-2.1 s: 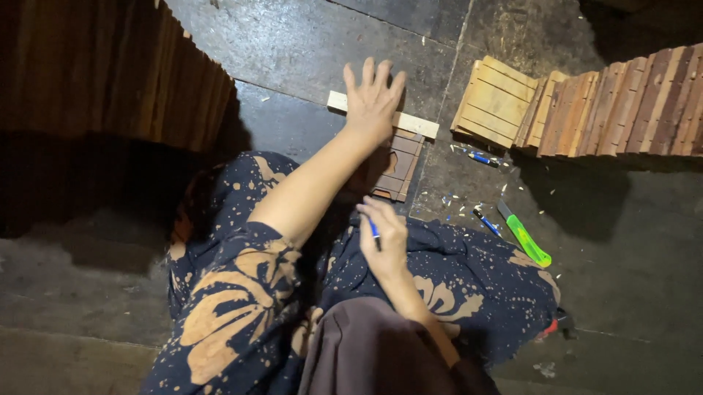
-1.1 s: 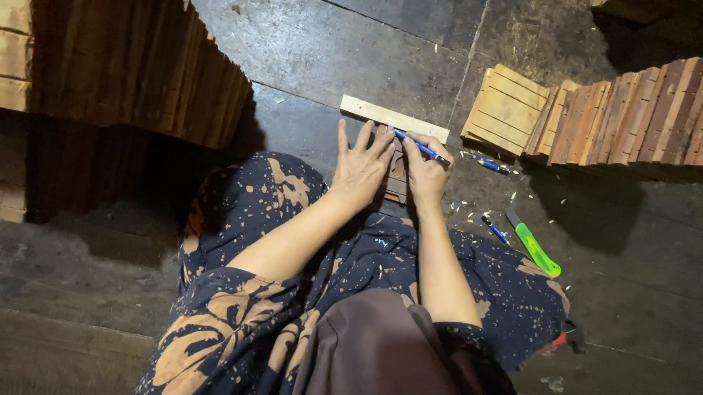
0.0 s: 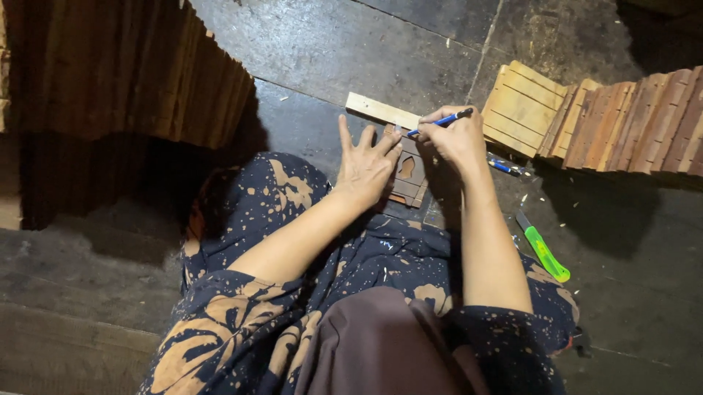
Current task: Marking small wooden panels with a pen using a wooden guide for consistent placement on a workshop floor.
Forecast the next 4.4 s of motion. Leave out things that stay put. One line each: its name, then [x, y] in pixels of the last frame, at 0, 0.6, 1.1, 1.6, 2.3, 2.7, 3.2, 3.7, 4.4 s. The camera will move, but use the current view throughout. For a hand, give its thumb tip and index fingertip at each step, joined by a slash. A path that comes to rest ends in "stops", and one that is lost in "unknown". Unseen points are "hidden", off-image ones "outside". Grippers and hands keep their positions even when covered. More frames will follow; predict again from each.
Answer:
blue pencil: [442, 122] [455, 118] [450, 161] [420, 188] [429, 188] [425, 193] [437, 177] [415, 198] [409, 181]
right hand: [422, 129]/[421, 120] [440, 130]/[438, 122] [436, 147]/[436, 143] [415, 176]/[413, 171] [418, 174]/[416, 174] [413, 182]/[411, 182] [423, 181]/[423, 175] [411, 191]/[407, 180] [403, 177]/[404, 179]

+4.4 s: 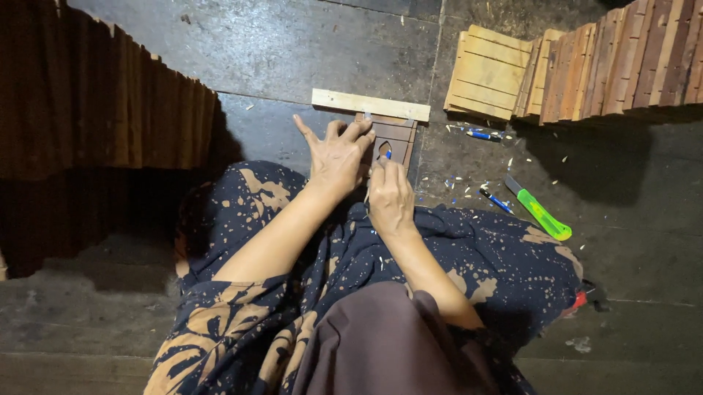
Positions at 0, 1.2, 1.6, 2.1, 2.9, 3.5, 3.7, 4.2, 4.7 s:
blue pencil: [381, 167] [389, 160] [392, 142] [396, 120] [414, 144] [389, 212] [385, 213] [379, 214] [380, 198]
left hand: [360, 167]/[372, 133] [362, 151]/[374, 138] [358, 159]/[372, 141] [361, 172]/[371, 137] [359, 169]/[370, 135] stops
right hand: [374, 164]/[376, 165] [376, 167]/[371, 174] [373, 167]/[376, 162] [394, 134]/[394, 140] [398, 147]/[398, 146] [376, 196]/[373, 194] [372, 200]/[367, 198] [370, 199]/[365, 194] [410, 188]/[404, 176]

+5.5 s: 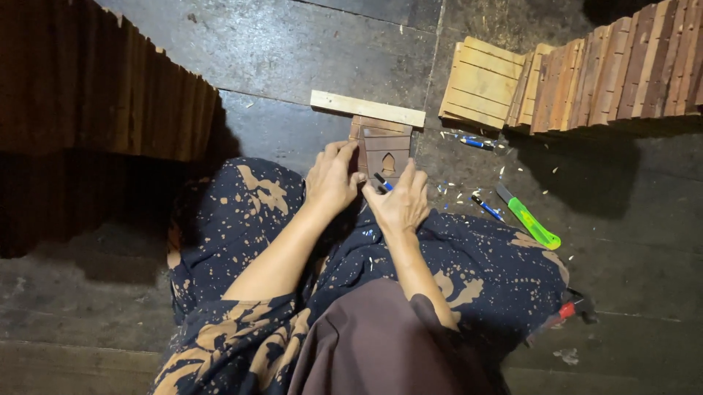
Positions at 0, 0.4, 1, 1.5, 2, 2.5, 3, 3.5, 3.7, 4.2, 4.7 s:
blue pencil: [384, 183] [425, 184] [430, 183] [428, 183] [429, 183] [429, 182] [424, 186] [440, 184] [428, 185] [410, 188] [413, 184]
dark brown template with cutout: [388, 162] [424, 167] [430, 165] [428, 164] [429, 164] [429, 163] [429, 162] [426, 169] stops
left hand: [362, 177]/[355, 143] [367, 178]/[357, 144] [372, 197]/[377, 131] [374, 197]/[376, 135] [375, 197]/[376, 134] [372, 175]/[395, 147] [373, 180]/[396, 149] [353, 161]/[354, 121] [343, 166]/[343, 146] [354, 163]/[345, 138] [366, 159]/[350, 142]
right hand: [366, 185]/[410, 158] [400, 188]/[445, 169] [406, 184]/[450, 168] [405, 185]/[445, 168] [403, 188]/[442, 169] [404, 189]/[439, 167] [405, 194]/[438, 167] [425, 195]/[439, 170] [413, 193]/[424, 170] [400, 191]/[407, 168] [404, 183]/[408, 167]

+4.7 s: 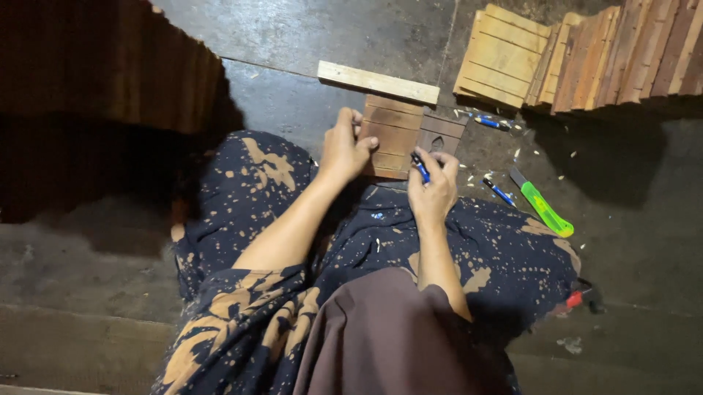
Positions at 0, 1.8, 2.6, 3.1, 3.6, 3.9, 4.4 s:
blue pencil: [422, 169] [491, 97] [485, 106] [373, 191] [467, 170] [439, 169] [431, 172]
dark brown template with cutout: [438, 147] [438, 147] [438, 147] [438, 147] [438, 147] [438, 155] [425, 153]
pale yellow grooved wooden panel: [503, 56] [499, 62] [494, 76] [368, 148] [379, 147] [389, 138] [389, 137]
left hand: [375, 142]/[360, 123] [211, 182]/[186, 174] [376, 138]/[370, 112] [357, 146]/[342, 104] [361, 174]/[373, 125] [370, 177]/[376, 115] [376, 151]/[369, 105]
right hand: [413, 168]/[418, 152] [454, 92]/[509, 92] [442, 105]/[503, 103] [352, 190]/[401, 161] [436, 170]/[468, 166] [414, 171]/[460, 154] [408, 174]/[456, 155]

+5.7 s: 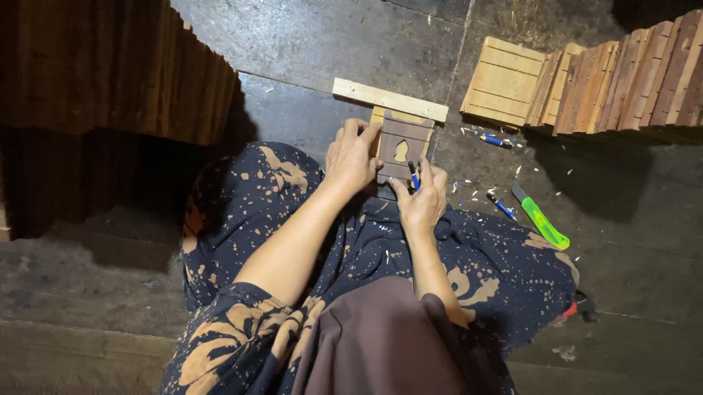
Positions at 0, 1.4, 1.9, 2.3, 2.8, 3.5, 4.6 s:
blue pencil: [414, 178] [464, 175] [430, 174] [423, 190] [437, 180] [417, 183] [498, 171]
dark brown template with cutout: [402, 150] [452, 151] [481, 161] stops
pale yellow grooved wooden panel: [400, 145] [400, 148] [404, 147] [394, 164] [396, 159] [407, 159] [397, 143]
left hand: [379, 163]/[379, 127] [372, 150]/[372, 118] [377, 151]/[372, 120] [383, 150]/[389, 119] [372, 149]/[356, 128] [362, 136]/[358, 115] [359, 128]/[353, 102]
right hand: [389, 183]/[421, 157] [432, 179]/[465, 164] [425, 178]/[448, 160] [411, 191]/[413, 196] [424, 186]/[436, 159] [390, 190]/[438, 158] [468, 195]/[504, 159]

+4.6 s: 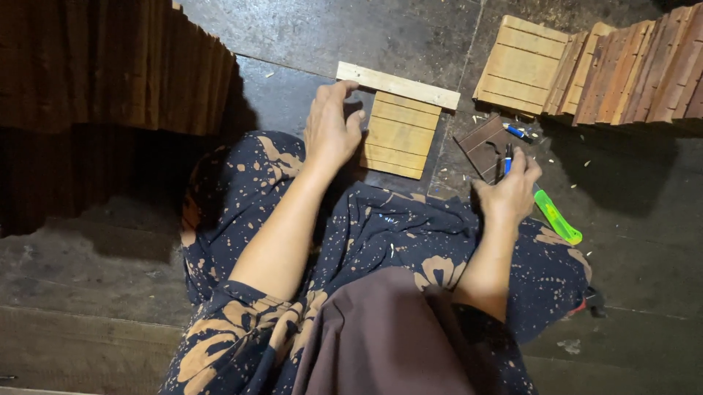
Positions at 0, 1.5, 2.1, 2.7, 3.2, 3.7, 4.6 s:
blue pencil: [507, 161] [417, 173] [415, 168] [474, 179] [420, 172] [417, 171] hidden
dark brown template with cutout: [491, 149] [399, 141] [402, 135] [401, 138] [399, 134] [396, 134] [394, 137]
left hand: [361, 116]/[355, 88] [372, 143]/[374, 126] [379, 148]/[380, 113] [392, 175]/[397, 118] [374, 141]/[373, 100] [359, 158]/[376, 107] [387, 164]/[395, 120]
right hand: [475, 186]/[515, 149] [390, 180]/[421, 160] [395, 168]/[421, 152] [492, 159]/[467, 152] [394, 181]/[422, 148] [398, 183]/[420, 146] [454, 157]/[450, 158]

